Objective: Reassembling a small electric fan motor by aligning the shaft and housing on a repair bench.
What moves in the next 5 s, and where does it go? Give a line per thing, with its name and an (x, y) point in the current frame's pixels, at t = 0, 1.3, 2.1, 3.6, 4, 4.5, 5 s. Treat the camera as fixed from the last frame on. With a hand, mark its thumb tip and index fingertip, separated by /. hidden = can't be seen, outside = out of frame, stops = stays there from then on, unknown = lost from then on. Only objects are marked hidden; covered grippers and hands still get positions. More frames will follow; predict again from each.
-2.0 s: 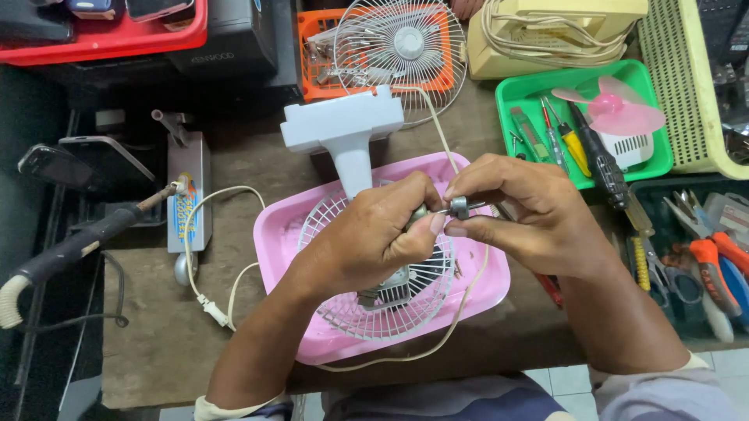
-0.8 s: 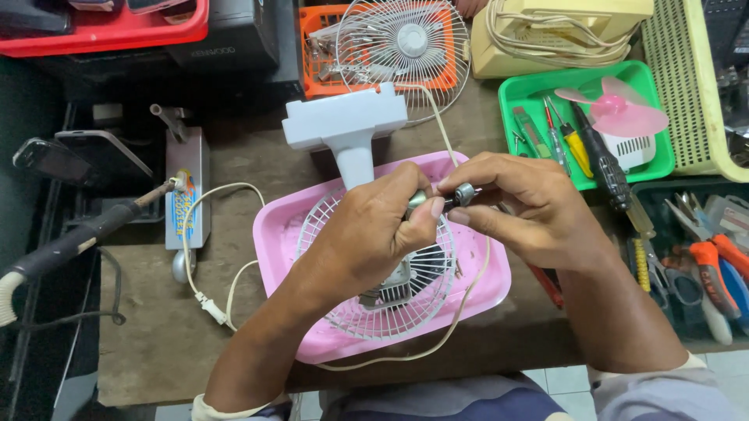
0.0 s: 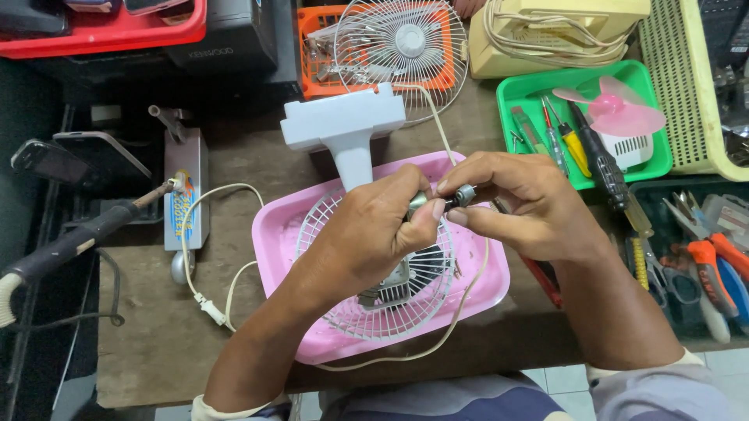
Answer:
metal motor rotor with shaft: (419, 205) (416, 204) (437, 209) (412, 201) (424, 207) (429, 195) (417, 196)
left hand: (436, 207)/(424, 211) (435, 206)/(418, 211) (460, 226)/(437, 192) (433, 199)/(414, 218) (437, 219)/(439, 198) (453, 239)/(453, 163) (438, 203)/(434, 207)
right hand: (455, 214)/(443, 191) (457, 205)/(436, 191) (475, 180)/(449, 184) (468, 229)/(451, 192) (467, 230)/(462, 193) (467, 209)/(464, 173) (465, 217)/(451, 188)

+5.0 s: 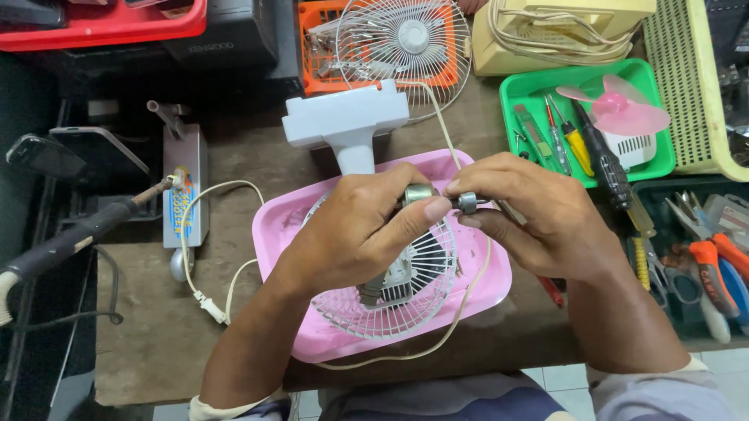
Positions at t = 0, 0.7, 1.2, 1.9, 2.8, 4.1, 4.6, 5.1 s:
metal motor rotor with shaft: (419, 196) (428, 207) (427, 205) (428, 204) (421, 199) (429, 207) (432, 200) (431, 218)
left hand: (441, 203)/(436, 207) (434, 190)/(412, 224) (448, 226)/(446, 196) (449, 224)/(446, 188) (442, 196)/(422, 223) (457, 223)/(453, 203) (465, 236)/(458, 177) (434, 184)/(409, 235)

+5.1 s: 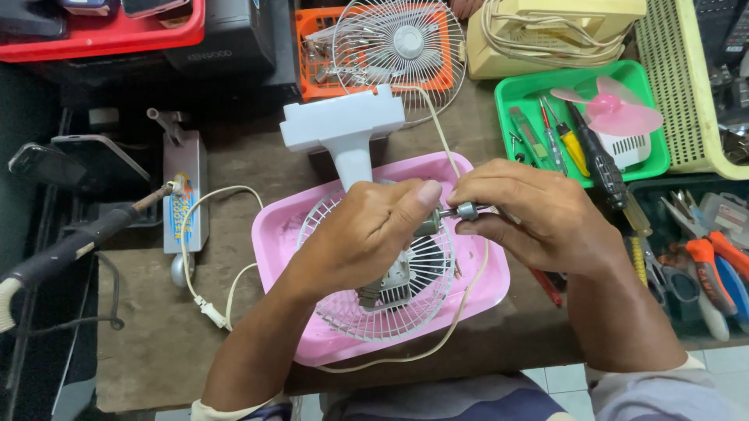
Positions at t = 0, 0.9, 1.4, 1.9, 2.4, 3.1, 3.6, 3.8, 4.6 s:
metal motor rotor with shaft: (429, 221) (430, 208) (423, 204) (434, 217) (447, 232) (447, 228) (434, 206) (420, 230) (291, 216)
grey metal bearing bracket: (466, 210) (475, 195) (477, 200) (491, 206) (498, 208) (498, 210) (476, 192) (459, 207) (316, 196)
left hand: (431, 188)/(408, 238) (457, 247)/(441, 174) (438, 205)/(434, 201) (453, 224)/(424, 227) (481, 240)/(454, 203) (473, 247)/(459, 206) (442, 223)/(449, 170) (434, 243)/(436, 209) (299, 231)/(288, 191)
right hand: (467, 229)/(453, 199) (468, 216)/(462, 184) (465, 219)/(460, 191) (480, 225)/(470, 196) (485, 230)/(475, 197) (484, 237)/(478, 200) (490, 195)/(459, 173) (498, 189)/(452, 186) (438, 331)/(400, 218)

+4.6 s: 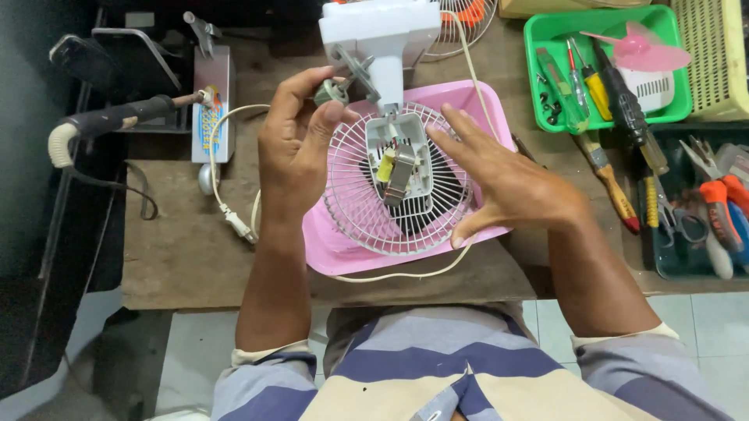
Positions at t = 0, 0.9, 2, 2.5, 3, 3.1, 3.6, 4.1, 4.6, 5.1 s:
metal motor rotor with shaft: (331, 94) (371, 118) (447, 168) (444, 174) (445, 178) (440, 178) (442, 175) (448, 175) (445, 172) (456, 178)
grey metal bearing bracket: (357, 74) (406, 103) (468, 167) (466, 169) (468, 166) (466, 169) (469, 171) (476, 162) (479, 164) (481, 166)
white desk fan body with rear grille: (391, 115) (364, 89) (360, 110) stops
left hand: (339, 105)/(329, 72) (382, 128)/(376, 94) (466, 178)/(457, 149) (462, 179)/(443, 171) (465, 183)/(452, 166) (463, 178)/(448, 174) (454, 174)/(453, 163) (472, 191)/(465, 144) (461, 171)/(460, 171) (462, 162)/(449, 192)
right hand: (454, 245)/(428, 127) (391, 196)/(405, 132) (477, 154)/(453, 172) (473, 161)/(451, 176) (474, 171)/(461, 169) (469, 172)/(456, 167) (465, 187)/(462, 165) (473, 175)/(465, 156) (475, 175)/(460, 157) (477, 180)/(466, 157)

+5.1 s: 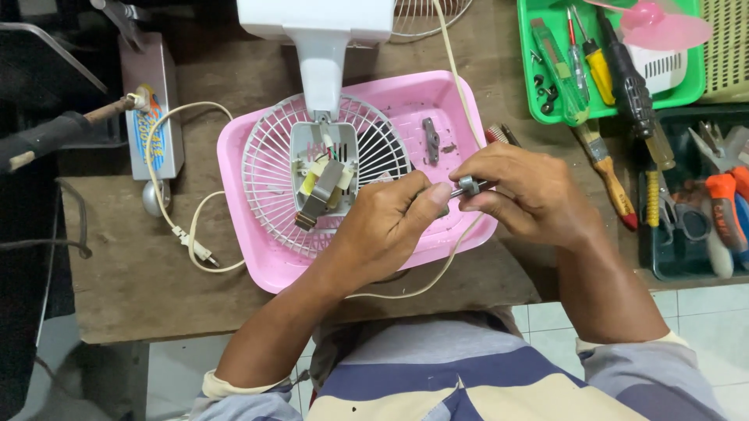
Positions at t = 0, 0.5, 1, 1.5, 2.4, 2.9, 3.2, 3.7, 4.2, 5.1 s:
metal motor rotor with shaft: (438, 201) (426, 194) (434, 193) (434, 202) (438, 199) (429, 197) (440, 207) (425, 207) stops
grey metal bearing bracket: (467, 186) (466, 190) (474, 186) (470, 184) (475, 186) (466, 192) (461, 201) stops
left hand: (444, 187)/(431, 215) (447, 192)/(447, 209) (450, 199)/(445, 183) (460, 210)/(452, 180) (441, 195)/(434, 214) (448, 195)/(451, 200) (437, 193)/(441, 215) (453, 205)/(444, 193) (444, 208)/(438, 205) (448, 201)/(440, 194)
right hand: (462, 203)/(450, 175) (461, 204)/(446, 182) (473, 205)/(460, 175) (468, 200)/(455, 175) (471, 203)/(459, 176) (464, 207)/(451, 183) (461, 211)/(441, 185) stops

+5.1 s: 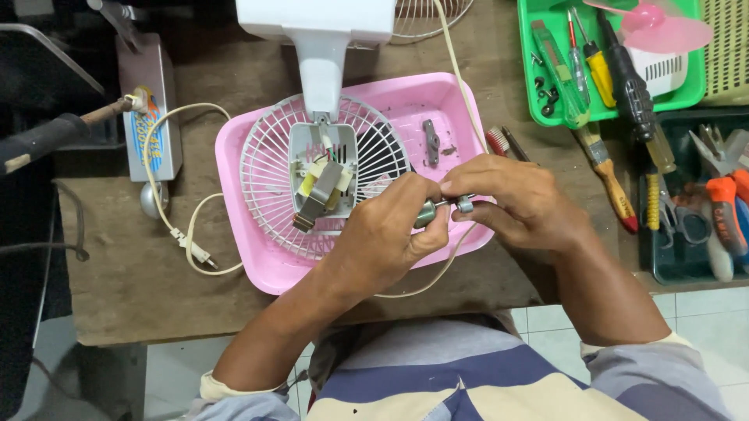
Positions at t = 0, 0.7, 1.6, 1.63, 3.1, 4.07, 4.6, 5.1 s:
metal motor rotor with shaft: (425, 212) hidden (424, 215) (424, 214) (481, 173) (480, 177) (479, 191) (473, 189)
grey metal bearing bracket: (465, 203) (450, 192) (451, 189) (451, 188) (447, 179) (445, 192) (443, 191) (439, 184)
left hand: (450, 205)/(442, 198) (441, 201)/(440, 196) (445, 219)/(439, 184) (445, 221)/(438, 184) (442, 192)/(424, 143) (444, 208)/(457, 170) (443, 205)/(452, 178) (436, 199)/(443, 165)
right hand: (457, 215)/(443, 190) (458, 200)/(437, 186) (459, 203)/(436, 180) (458, 203)/(434, 181) (479, 193)/(481, 149) (486, 195)/(479, 154) (475, 211)/(481, 171) (469, 213)/(476, 162)

